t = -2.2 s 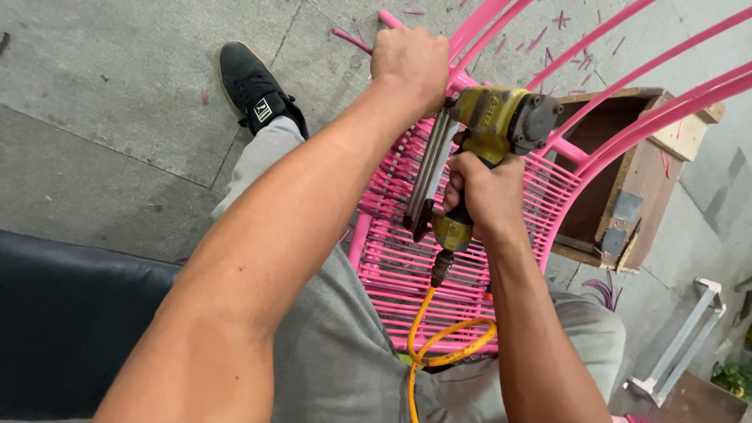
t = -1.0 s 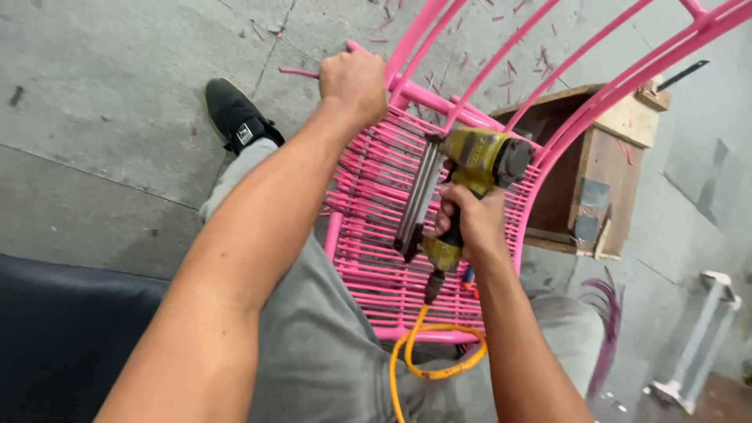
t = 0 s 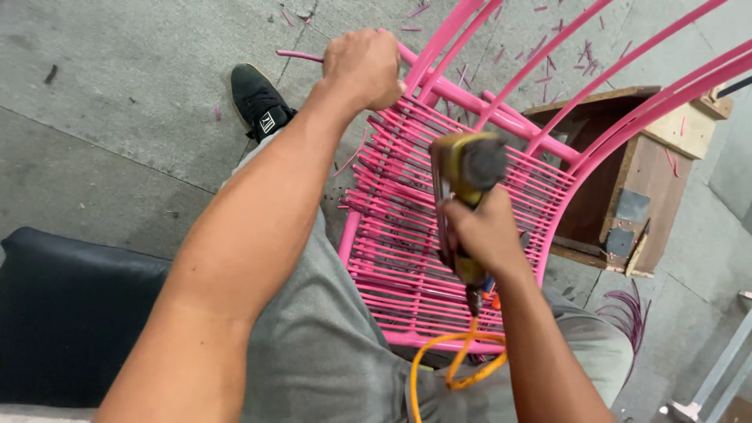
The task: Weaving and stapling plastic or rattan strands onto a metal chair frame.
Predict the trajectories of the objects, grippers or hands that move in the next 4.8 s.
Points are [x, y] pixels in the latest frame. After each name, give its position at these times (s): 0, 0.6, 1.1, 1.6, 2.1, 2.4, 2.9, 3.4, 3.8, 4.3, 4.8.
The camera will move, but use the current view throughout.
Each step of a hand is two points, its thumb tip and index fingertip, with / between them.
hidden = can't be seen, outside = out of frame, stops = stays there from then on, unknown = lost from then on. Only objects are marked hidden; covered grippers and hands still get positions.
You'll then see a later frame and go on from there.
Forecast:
yellow pneumatic staple gun: [468, 194] [388, 274] [386, 277] [462, 187] [461, 144] [460, 140] [462, 135] [467, 137] [465, 133] [464, 142] [472, 146]
pink metal chair frame: [447, 223] [453, 231] [451, 234] [447, 231] [452, 221] [453, 221] [454, 213] [457, 209] [455, 210] [460, 217] [461, 222]
purple plastic strand: [301, 55] [412, 71] [405, 71] [412, 83] [424, 75] [428, 70] [439, 66] [446, 66] [447, 66] [450, 70] [451, 85]
left hand: [398, 89]/[386, 68] [416, 115]/[402, 97] [400, 116]/[399, 106] [396, 112]/[390, 100] [400, 97]/[397, 86] [404, 96]/[399, 80] [415, 89]/[405, 73] [418, 87]/[414, 74] [418, 86]/[417, 70] [425, 93]/[421, 72] [427, 98]/[425, 78]
right hand: [445, 202]/[451, 191] [387, 306]/[416, 253] [385, 315]/[413, 259] [429, 202]/[433, 207] [439, 162]/[437, 149] [436, 160]/[434, 146] [435, 155]/[434, 144] [446, 157]/[441, 144] [439, 155]/[439, 144] [442, 156]/[439, 151] [446, 157]/[446, 161]

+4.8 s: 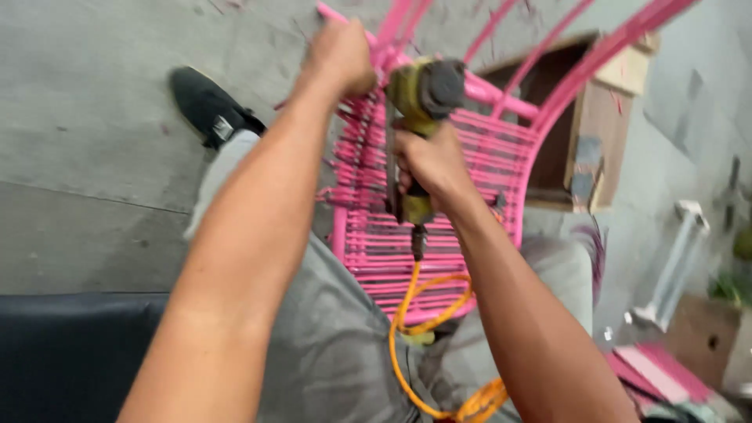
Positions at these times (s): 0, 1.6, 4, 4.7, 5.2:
yellow pneumatic staple gun: [417, 118] [389, 277] stops
pink metal chair frame: [425, 194] [413, 210] [406, 211] stops
purple plastic strand: [385, 49] [332, 87] hidden hidden hidden
left hand: [363, 69]/[356, 46] [307, 112]/[313, 65] outside [457, 316]/[495, 295] [577, 363]/[571, 353]
right hand: [392, 135]/[393, 140] [474, 295]/[465, 272] [440, 236]/[443, 238] [681, 329]/[689, 329] [581, 344]/[588, 333]

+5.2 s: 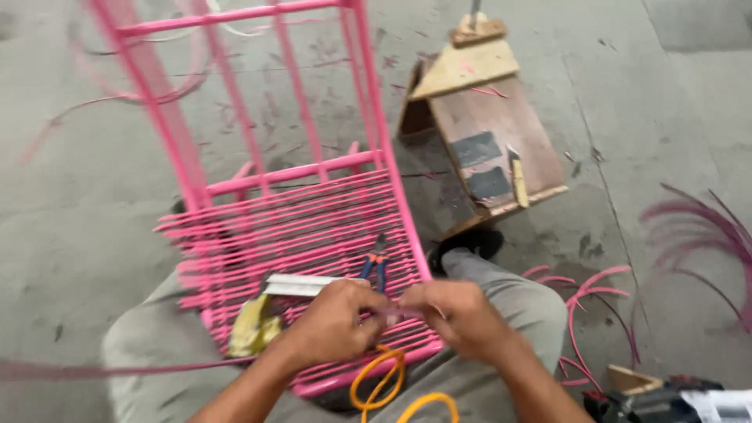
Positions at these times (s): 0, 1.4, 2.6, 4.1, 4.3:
wooden-handled knife: [518, 177] [475, 180] [464, 198] [501, 186] [501, 186]
long purple plastic strand: [194, 367] [314, 254] [335, 266] [252, 360] [256, 374]
left hand: [387, 324]/[392, 317] [448, 194]/[447, 191] [443, 189]/[443, 187] [391, 256]/[386, 250] [389, 256]/[387, 250]
right hand: [418, 308]/[407, 293] [478, 204]/[476, 186] [475, 203]/[469, 189] [401, 254]/[399, 246] [401, 248]/[400, 241]

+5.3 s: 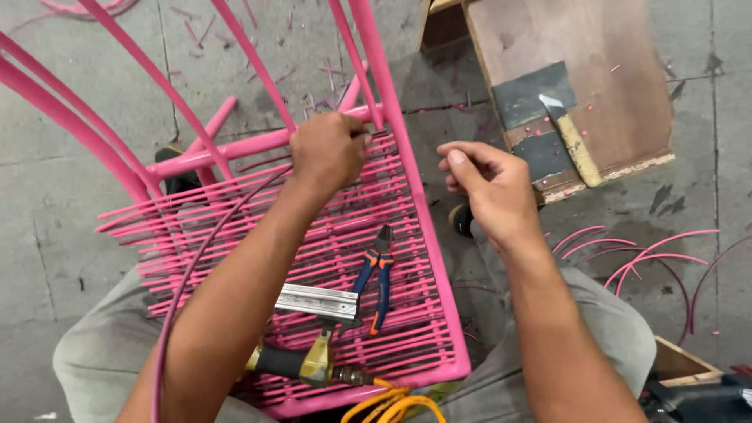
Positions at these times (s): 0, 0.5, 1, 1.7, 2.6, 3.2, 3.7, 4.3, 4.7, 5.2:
yellow pneumatic staple gun: [288, 350] [288, 350] [288, 350] [307, 311] [313, 323] [326, 334] [410, 297] [371, 335] stops
wooden-handled knife: [572, 141] [572, 141] [560, 131] [561, 150] [561, 150] [561, 150] [561, 150] [561, 150] [547, 144] [546, 162]
long purple plastic strand: [206, 244] [214, 239] [222, 243] [225, 252] [249, 246] [208, 237] [201, 242] [270, 251] [315, 246] [316, 246]
left hand: [369, 140]/[364, 133] [372, 135]/[368, 128] [371, 143]/[367, 137] [369, 144]/[360, 138] [358, 145]/[358, 136] [365, 145]/[363, 139] [360, 149]/[354, 147] [441, 152]/[434, 148] [493, 155]/[485, 149] [490, 153]/[481, 149]
right hand: [453, 157]/[443, 152] [456, 165]/[450, 160] [554, 146]/[576, 131] [249, 365]/[239, 337] [356, 370]/[346, 300] [350, 390]/[354, 311] [391, 342]/[389, 296] [417, 331]/[403, 327] [556, 158]/[567, 152] [555, 186]/[555, 159]

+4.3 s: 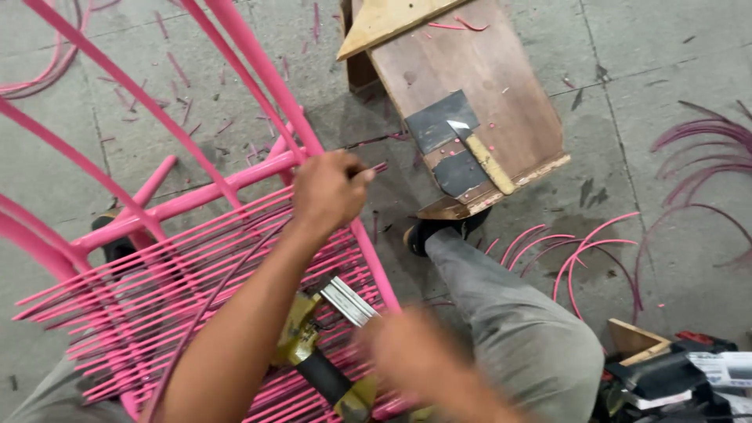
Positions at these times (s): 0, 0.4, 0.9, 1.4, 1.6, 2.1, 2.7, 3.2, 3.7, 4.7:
wooden-handled knife: [483, 157] [467, 153] [467, 170] [460, 176] [455, 175] [436, 177] [433, 176] [483, 153] [501, 148] [517, 159]
long purple plastic strand: [214, 296] [262, 283] [265, 282] [267, 284] [268, 283] [272, 283] [274, 286] [203, 336] [182, 317] [152, 373]
left hand: [369, 175]/[364, 172] [420, 170]/[414, 165] [418, 168]/[411, 165] [418, 168]/[412, 164] [420, 168]/[412, 165] [416, 170]/[414, 162] [415, 170]/[410, 162] [332, 189]/[332, 183] [304, 185]/[300, 179] [313, 233]/[313, 220]
right hand: [379, 348]/[366, 346] [477, 164]/[486, 158] [479, 190]/[475, 165] [473, 194]/[466, 164] [452, 187]/[455, 154] [449, 189]/[440, 156] [447, 199]/[439, 153] [481, 160]/[477, 125] [499, 155]/[504, 129] [333, 220]/[333, 205]

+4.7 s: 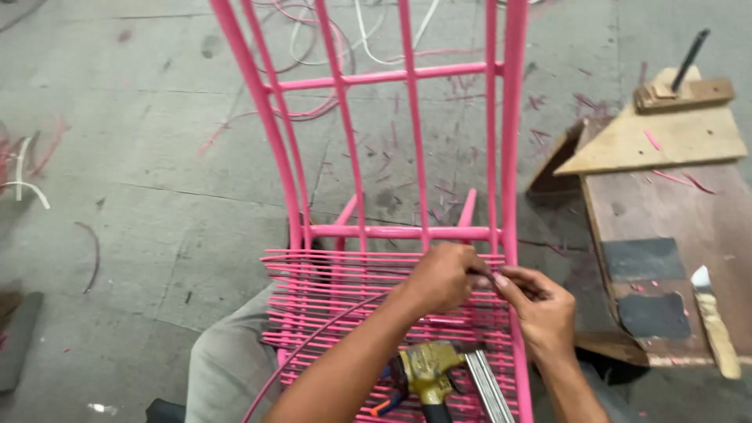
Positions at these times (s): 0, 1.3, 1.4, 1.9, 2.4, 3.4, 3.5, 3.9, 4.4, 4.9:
yellow pneumatic staple gun: [435, 382] [435, 382] [435, 382] [439, 367] [436, 373] [543, 288] [541, 283] [541, 273] [538, 270] [535, 268]
long purple plastic strand: [317, 333] [356, 295] [356, 296] [355, 299] [344, 280] [366, 291] [368, 290] [370, 287] stops
left hand: [486, 285]/[488, 274] [486, 246]/[484, 240] [487, 248]/[485, 241] [485, 242]/[485, 239] [484, 231]/[476, 209] [477, 239]/[479, 230] stops
right hand: [500, 282]/[502, 270] [515, 247]/[515, 239] [514, 243]/[513, 235] [423, 409]/[437, 366] [422, 418]/[472, 365] [577, 284]/[524, 320] [572, 275]/[525, 314] [572, 262]/[527, 302] [568, 259]/[524, 303] [566, 259]/[523, 302]

